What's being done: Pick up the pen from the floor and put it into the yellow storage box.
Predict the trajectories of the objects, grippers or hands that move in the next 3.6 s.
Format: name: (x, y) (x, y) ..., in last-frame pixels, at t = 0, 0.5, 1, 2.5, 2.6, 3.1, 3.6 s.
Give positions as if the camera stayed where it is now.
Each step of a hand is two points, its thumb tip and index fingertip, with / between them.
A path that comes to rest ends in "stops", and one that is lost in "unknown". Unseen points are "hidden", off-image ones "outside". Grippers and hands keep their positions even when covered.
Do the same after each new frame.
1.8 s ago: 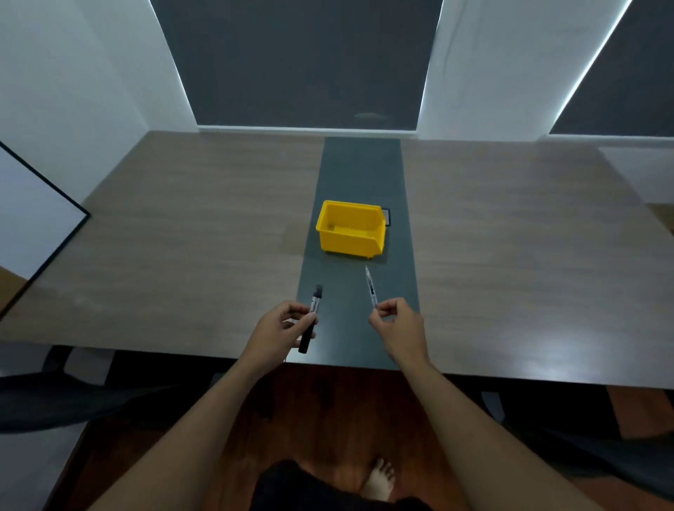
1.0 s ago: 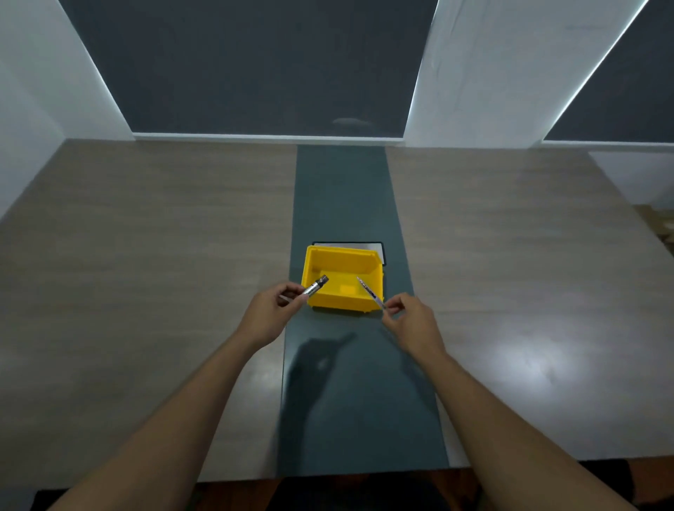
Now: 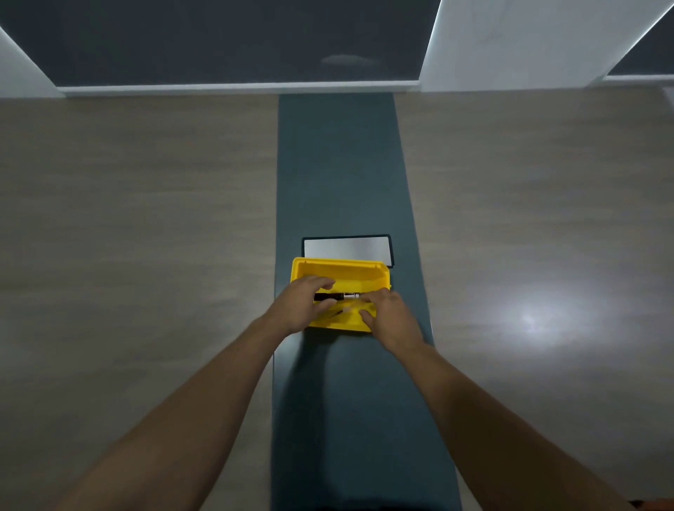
black marker: (337, 296) (356, 310) (356, 310) hidden hidden hidden hidden
left hand: (334, 300)/(333, 282) (314, 335)/(317, 316) (308, 410)/(312, 387) outside outside outside outside
right hand: (361, 310)/(361, 296) (367, 335)/(371, 321) (380, 405)/(384, 391) outside outside outside outside

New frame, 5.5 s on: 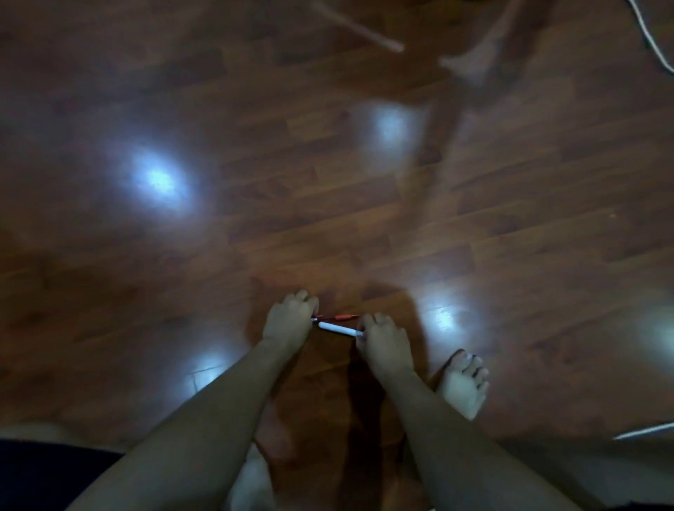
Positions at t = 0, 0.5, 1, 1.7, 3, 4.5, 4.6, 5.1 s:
white pen with green cap: (342, 330) (354, 353) hidden hidden hidden hidden hidden hidden

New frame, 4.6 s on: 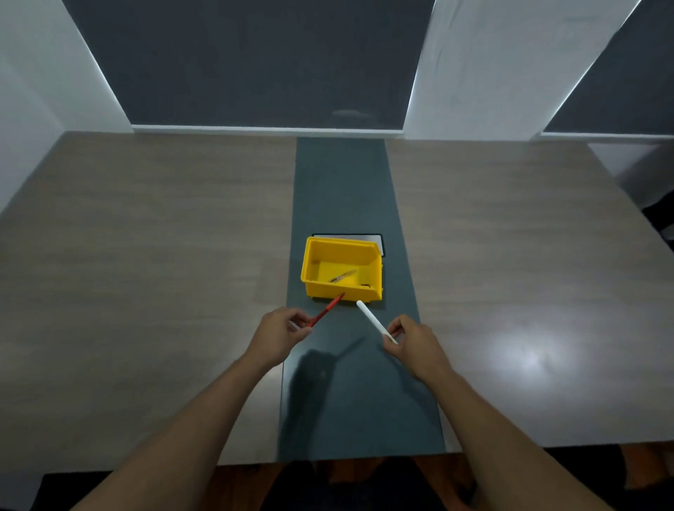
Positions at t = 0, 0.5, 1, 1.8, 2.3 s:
red pen: (325, 311) (327, 280) (340, 274) stops
white pen with green cap: (377, 322) (374, 281) (360, 267) (342, 255) (342, 255)
left hand: (311, 332)/(311, 326) (312, 291)/(312, 285) (325, 269)/(327, 267) (329, 267)/(324, 260) (317, 278)/(304, 276)
right hand: (384, 341)/(391, 337) (380, 294)/(382, 290) (368, 272)/(369, 270) (380, 277)/(383, 291) (379, 274)/(380, 289)

